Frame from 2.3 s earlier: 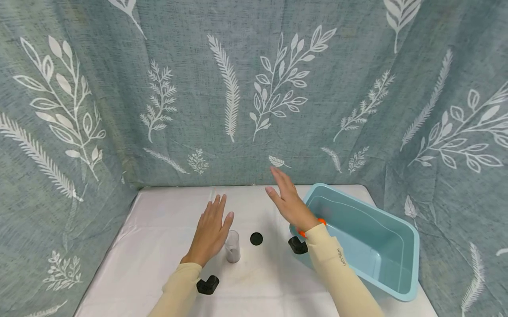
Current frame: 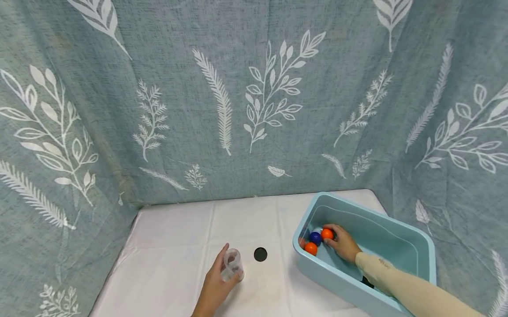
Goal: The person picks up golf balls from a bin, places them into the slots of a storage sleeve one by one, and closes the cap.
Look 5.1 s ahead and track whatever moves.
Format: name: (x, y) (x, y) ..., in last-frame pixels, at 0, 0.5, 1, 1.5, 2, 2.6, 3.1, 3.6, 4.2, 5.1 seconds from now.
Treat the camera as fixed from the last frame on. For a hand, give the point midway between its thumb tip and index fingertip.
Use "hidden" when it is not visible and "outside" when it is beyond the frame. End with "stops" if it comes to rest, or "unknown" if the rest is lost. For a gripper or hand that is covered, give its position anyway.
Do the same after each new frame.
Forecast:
clear plastic storage sleeve: (232, 265) (234, 264) (232, 260) stops
orange golf ball: (327, 234) (329, 224) (330, 208) (305, 207) (272, 216) (242, 241) (238, 247) (231, 272) stops
right hand: (312, 231) (314, 219) (315, 201) (294, 196) (265, 205) (236, 228) (231, 234) (235, 233) (239, 228) (281, 189)

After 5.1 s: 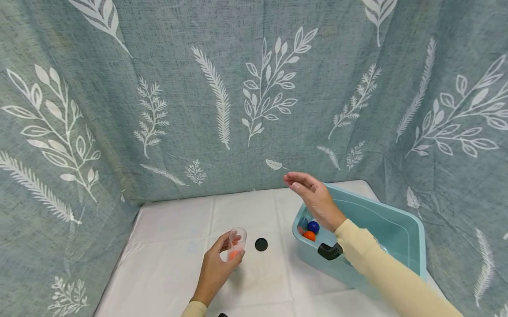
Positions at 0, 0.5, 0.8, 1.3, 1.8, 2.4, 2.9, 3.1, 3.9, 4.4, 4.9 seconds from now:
blue golf ball: (313, 227) (313, 227) (313, 227) (313, 227) (313, 227) (314, 226) (316, 223) (315, 220) (321, 202) (300, 196) (262, 208)
right hand: (280, 180) (302, 181) (303, 190) (306, 206) (305, 217) (302, 223) (303, 219) (303, 216) (308, 198) (289, 193) (252, 204)

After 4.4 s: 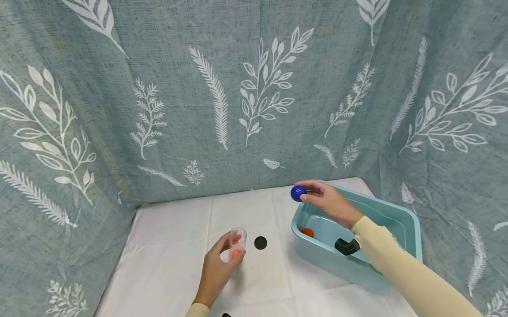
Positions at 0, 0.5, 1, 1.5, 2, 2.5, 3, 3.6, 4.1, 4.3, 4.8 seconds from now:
blue golf ball: (298, 193) (261, 205) (241, 224) (239, 245) (242, 247) (243, 248) (244, 250) (245, 252) (244, 253) (244, 253) (240, 254)
right hand: (287, 190) (251, 201) (232, 219) (234, 221) (242, 218) (261, 202) (293, 178) (302, 197) (297, 218) (296, 224) (295, 232)

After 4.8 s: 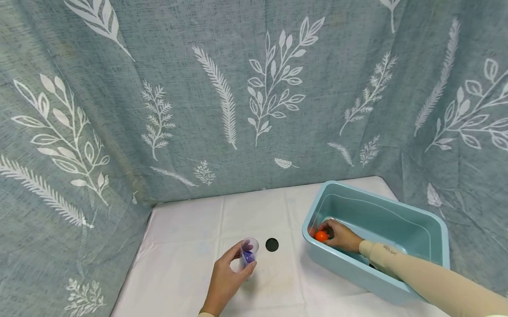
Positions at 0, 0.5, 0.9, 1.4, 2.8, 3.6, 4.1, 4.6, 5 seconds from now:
clear plastic storage sleeve: (248, 254) (249, 254) (249, 254) (247, 252) (249, 257) (250, 259) (252, 266) (256, 271) (256, 271)
orange golf ball: (321, 236) (323, 229) (327, 219) (323, 201) (249, 240) (248, 251) (250, 259) (253, 264) (253, 264)
left hand: (241, 247) (242, 247) (242, 246) (240, 244) (243, 243) (243, 248) (246, 256) (246, 259) (247, 261)
right hand: (308, 234) (310, 227) (314, 216) (310, 198) (239, 235) (251, 227) (253, 240) (255, 246) (257, 243)

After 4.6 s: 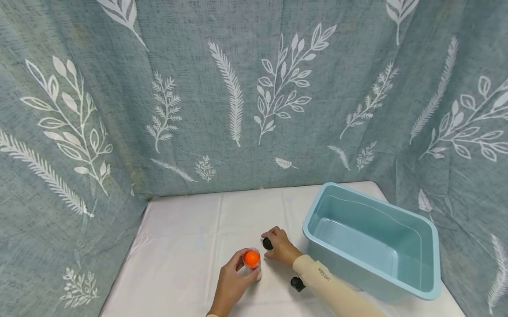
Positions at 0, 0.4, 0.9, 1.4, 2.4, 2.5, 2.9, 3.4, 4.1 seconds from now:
black round cap: (268, 243) (267, 244) (265, 239) (263, 232) (257, 255) stops
left hand: (247, 255) (248, 256) (250, 255) (251, 255) (252, 256) (252, 255) (250, 254) (246, 247) (250, 245)
right hand: (254, 243) (255, 241) (249, 237) (248, 230) (247, 256) stops

